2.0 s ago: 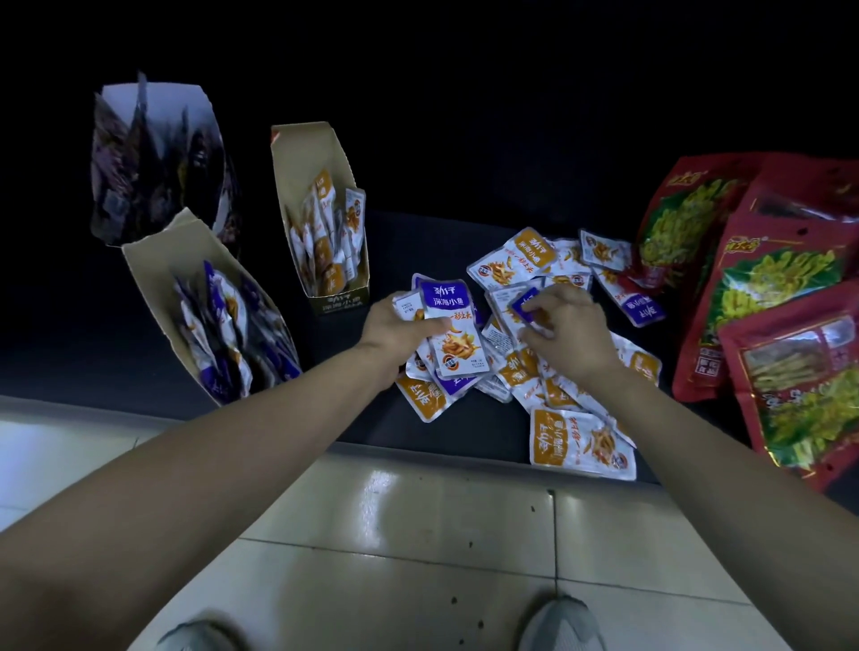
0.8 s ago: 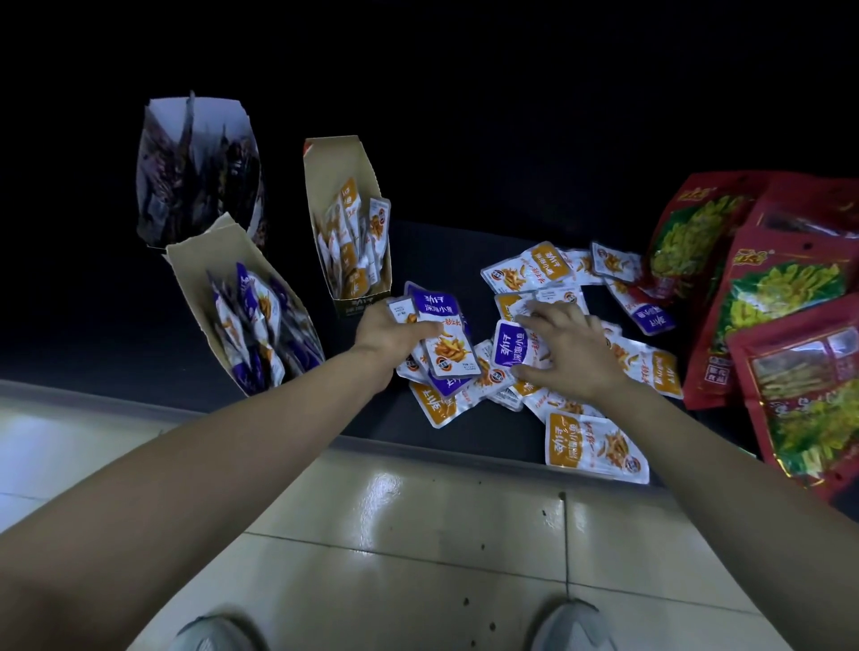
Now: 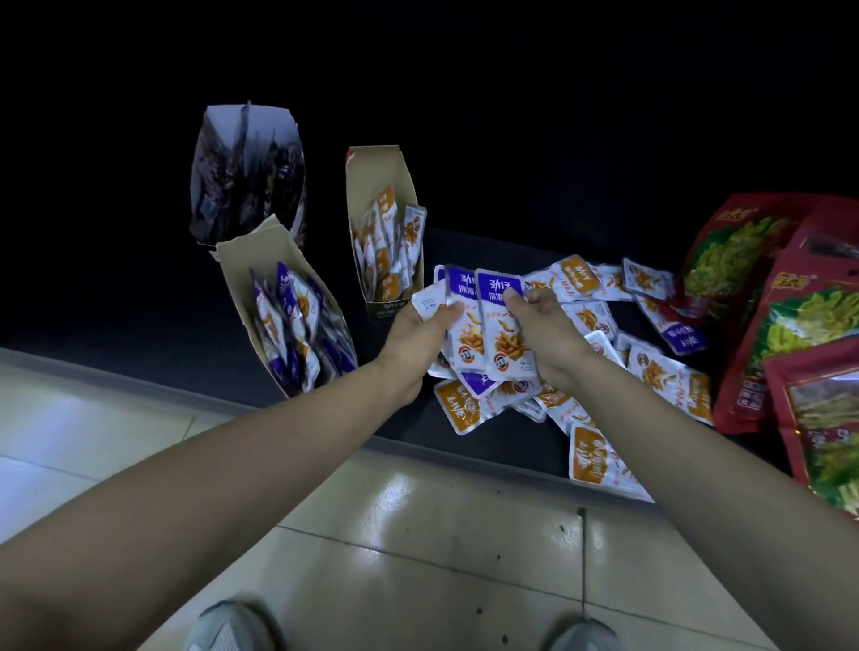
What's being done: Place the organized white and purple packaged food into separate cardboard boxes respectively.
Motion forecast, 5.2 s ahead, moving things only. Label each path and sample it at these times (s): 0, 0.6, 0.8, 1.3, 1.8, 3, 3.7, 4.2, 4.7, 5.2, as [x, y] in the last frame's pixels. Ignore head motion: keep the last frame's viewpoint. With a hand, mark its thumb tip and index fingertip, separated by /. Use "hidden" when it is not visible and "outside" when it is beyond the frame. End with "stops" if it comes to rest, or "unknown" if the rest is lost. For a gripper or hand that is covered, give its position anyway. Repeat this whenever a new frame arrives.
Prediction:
stack of purple snack packets: [462, 330] [347, 288] [324, 277] [291, 314] [281, 329] hidden hidden hidden hidden hidden
purple and white snack packet: [505, 326] [354, 268] [329, 263] [288, 304] [272, 313] hidden hidden hidden hidden hidden
purple and white snack packet: [672, 326] [672, 326] [672, 326] [672, 326] [672, 326] [672, 326] [658, 337] [686, 333] [723, 328] [723, 328]
bunch of orange and white snack packets: hidden hidden hidden hidden hidden [539, 367] [556, 380] [555, 385] [558, 391] [558, 395]
red and green snack bag: [735, 255] [735, 255] [735, 255] [735, 255] [735, 255] [735, 255] [708, 258] [722, 257] stops
left hand: [461, 304]/[465, 304] [300, 236]/[304, 260] [252, 295]/[235, 278] [259, 333]/[245, 285] [237, 333]/[228, 290] [505, 361]/[485, 346] [515, 341]/[508, 307] [576, 346]/[584, 316] [594, 367]/[604, 322] [608, 359]/[606, 322]
right hand: [503, 286]/[514, 300] [335, 268]/[337, 256] [300, 268]/[329, 227] [273, 296]/[301, 227] [266, 300]/[268, 263] [616, 398]/[647, 333] [580, 346]/[608, 325] [624, 327]/[654, 305] [610, 344]/[622, 322] [622, 356]/[631, 326]

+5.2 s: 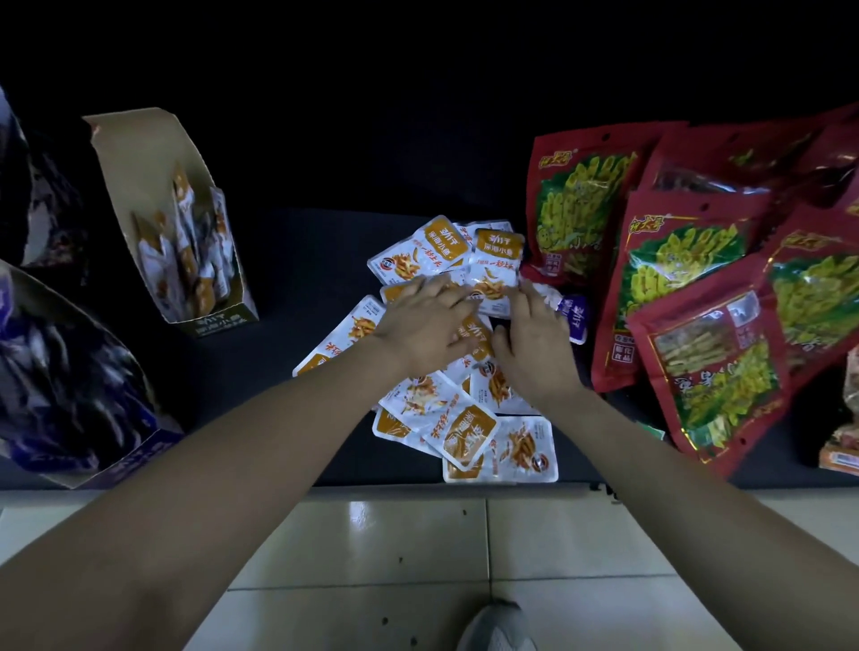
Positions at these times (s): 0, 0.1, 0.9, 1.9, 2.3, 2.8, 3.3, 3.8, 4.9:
purple and white snack packet: [565, 314] [565, 314] [436, 348] hidden hidden [445, 282] stops
bunch of orange and white snack packets: [432, 385] [430, 387] [383, 380] [384, 389] [366, 370] [299, 312] [176, 229] [179, 240] [179, 240]
left hand: [480, 336]/[478, 291] [464, 336]/[455, 295] [364, 383]/[325, 303] [369, 375]/[348, 345] [363, 355]/[359, 340] [282, 272]/[285, 285] [163, 254]/[169, 242] [244, 275]/[256, 249] [397, 362]/[361, 257]
right hand: [498, 327]/[506, 292] [480, 337]/[484, 300] [425, 318]/[446, 285] [408, 347]/[416, 318] [400, 312]/[408, 300] [290, 329]/[297, 297] [189, 238]/[198, 173] [332, 276]/[313, 262] [431, 425]/[431, 321]

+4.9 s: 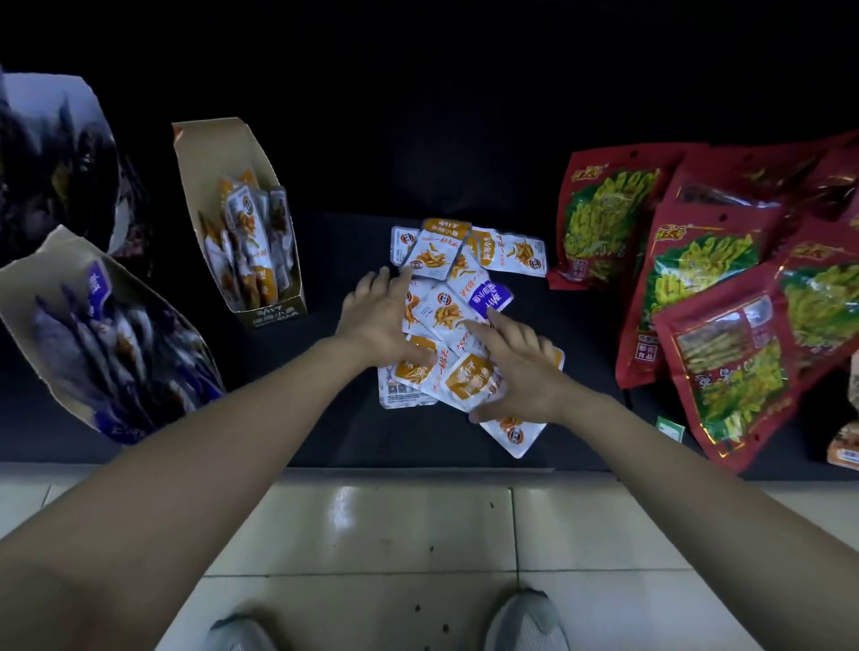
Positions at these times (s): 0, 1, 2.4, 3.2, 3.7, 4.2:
bunch of orange and white snack packets: [443, 336] [428, 334] [383, 282] [247, 208] [225, 205] [223, 189]
left hand: [437, 355]/[404, 258] [424, 330]/[403, 313] [349, 269]/[345, 280] [208, 220]/[228, 229] [218, 227]/[218, 219] [232, 230]/[242, 218]
right hand: [468, 416]/[468, 319] [433, 366]/[462, 298] [377, 264]/[407, 257] [246, 221]/[268, 163] [254, 227]/[266, 173] [271, 207]/[254, 173]

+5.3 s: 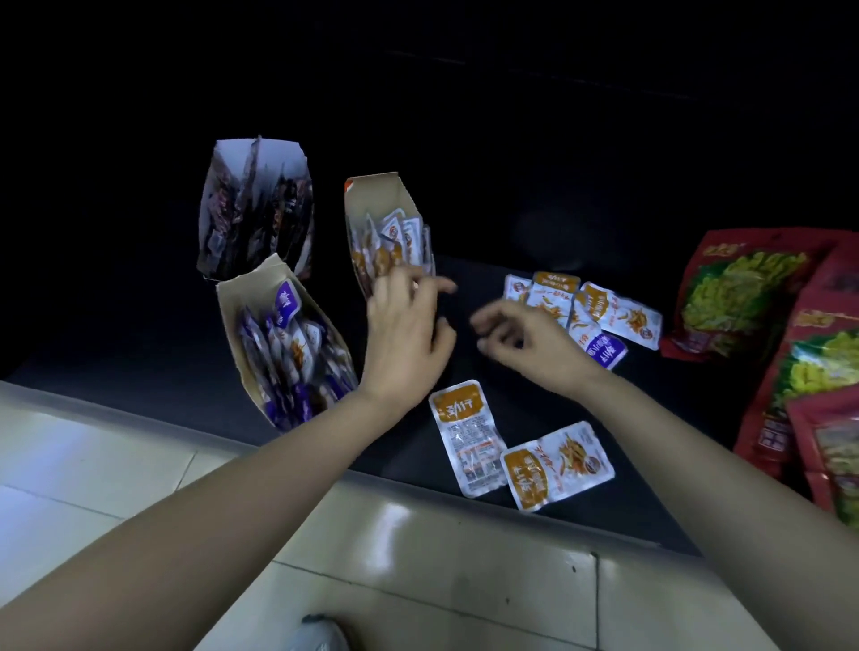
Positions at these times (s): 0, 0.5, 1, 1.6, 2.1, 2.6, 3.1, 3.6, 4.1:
purple and white snack packet: [596, 341] [596, 341] [596, 341] [590, 353] [625, 375] stops
orange and white snack packet: [468, 438] [478, 413] [495, 360] [463, 331] [457, 339] [449, 349] [472, 348] [442, 298] hidden
orange and white snack packet: [557, 466] [558, 434] [523, 369] [486, 345] [480, 357] [476, 367] [503, 369] [464, 313] hidden
pair of orange and white snack packets: [544, 295] [544, 295] [544, 295] [544, 295] [533, 307] [514, 318] [521, 334] [472, 283] [406, 237]
left hand: [439, 317]/[444, 288] [472, 415]/[459, 367] [507, 333]/[501, 338] [480, 330]/[472, 323] [475, 341]/[470, 334] [469, 348]/[473, 340] [486, 318]/[507, 326] [460, 270]/[445, 285] [389, 285]/[358, 248]
right hand: [479, 346]/[471, 325] [552, 450]/[558, 422] [517, 372]/[524, 351] [596, 344]/[599, 335] [524, 326]/[555, 295] [526, 347]/[544, 310] [516, 363]/[519, 343] [465, 305]/[463, 299] [408, 256]/[437, 239]

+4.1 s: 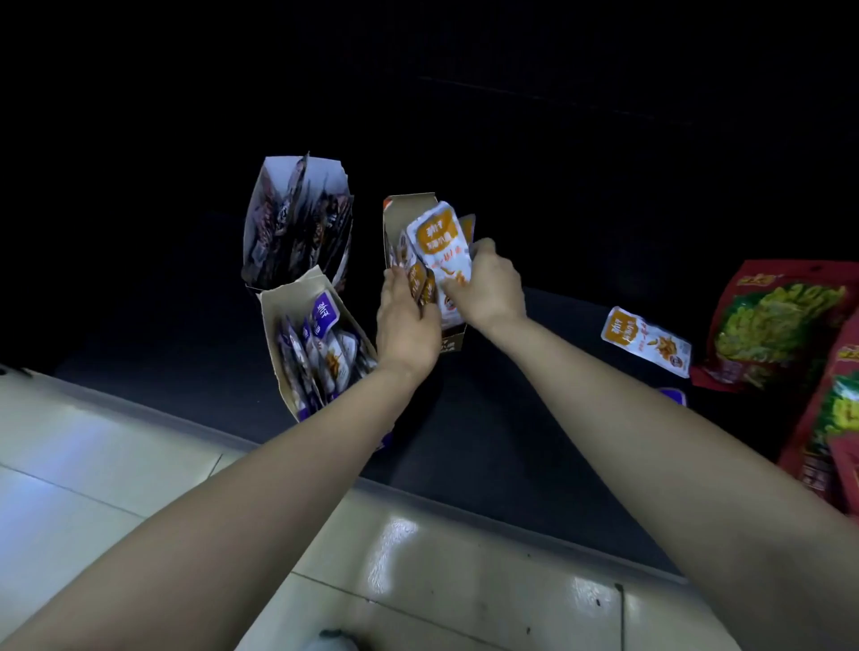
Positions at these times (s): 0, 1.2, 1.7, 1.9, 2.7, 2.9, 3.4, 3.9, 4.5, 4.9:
purple and white snack packet: [668, 397] [643, 421] [676, 444] [666, 423] [603, 444] [603, 444] [598, 423] [530, 323] [347, 388] [363, 362]
pair of orange and white snack packets: [442, 255] [436, 276] hidden hidden hidden hidden hidden hidden hidden hidden
orange and white snack packet: [647, 341] [647, 341] [632, 389] [600, 360] [475, 261] [452, 279] [465, 288] stops
purple cardboard snack box: [318, 346] [318, 346] [318, 346] [318, 346] [318, 346] [318, 346] [318, 346] [318, 346] [334, 367] [340, 351]
left hand: [423, 300]/[395, 264] [587, 372]/[605, 353] [616, 388]/[623, 339] [591, 375]/[574, 353] [440, 305]/[396, 261] [433, 309]/[399, 260] [448, 336]/[446, 265] [403, 278]/[410, 255] [300, 382]/[285, 362] [297, 357]/[296, 357]
right hand: [442, 273]/[471, 258] [623, 398]/[634, 359] [642, 428]/[656, 402] [637, 407]/[655, 400] [484, 273]/[486, 246] [457, 271]/[453, 238] [556, 418]/[585, 358] [491, 306]/[534, 247] [359, 341]/[352, 315] [380, 369]/[371, 308]

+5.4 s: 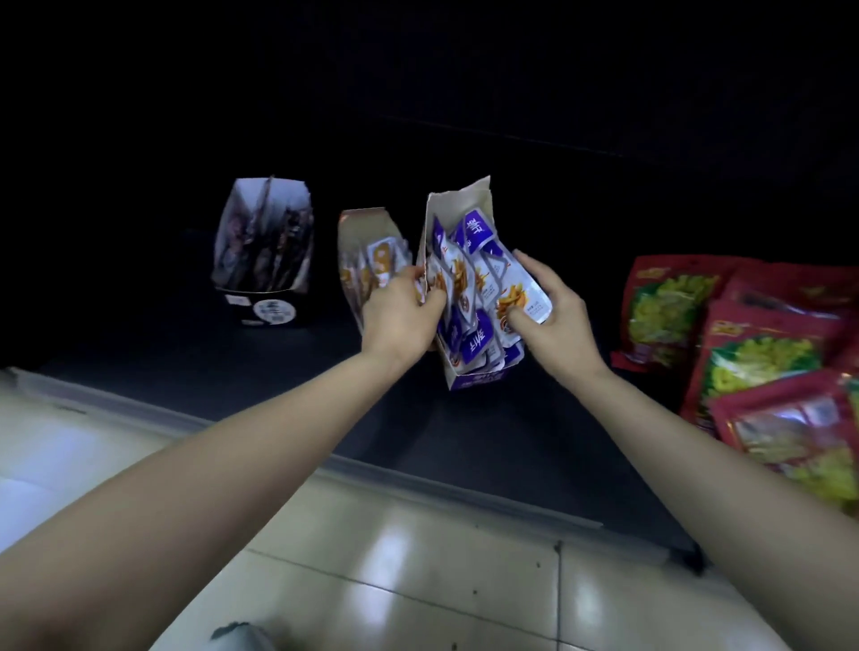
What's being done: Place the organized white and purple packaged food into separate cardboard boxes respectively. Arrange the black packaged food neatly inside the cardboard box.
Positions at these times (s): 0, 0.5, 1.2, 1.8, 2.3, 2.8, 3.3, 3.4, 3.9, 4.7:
purple and white snack packet: [514, 289] [571, 332] [554, 330] [554, 330] [554, 330] hidden hidden hidden hidden hidden
purple cardboard snack box: [470, 289] [534, 332] [537, 312] stops
black cardboard snack box: [264, 251] [264, 251] [264, 251] [287, 277] [290, 310] [289, 316] [281, 306] stops
black snack packet: hidden hidden [249, 214] [257, 233] [260, 267] [261, 216] [279, 262] [280, 273] [271, 297] [273, 270]
bunch of black snack packets: hidden hidden [264, 253] [276, 286] [274, 328] [280, 320] [272, 329] [271, 331] [295, 313] [262, 271]
left hand: [437, 283]/[432, 276] [509, 329]/[506, 308] [201, 280]/[182, 266] [235, 300]/[240, 286] [221, 300]/[212, 291] [205, 281]/[216, 272] [240, 293]/[233, 301] [246, 290]/[236, 298] [261, 303]/[240, 311] [258, 253]/[248, 253]
right hand: [510, 308]/[515, 256] [565, 347]/[574, 308] [305, 289]/[310, 252] [288, 278]/[305, 269] [291, 252]/[320, 239] [293, 202]/[294, 210] [292, 221]/[301, 243] [294, 235]/[309, 255] [274, 259]/[295, 272] [290, 231]/[292, 247]

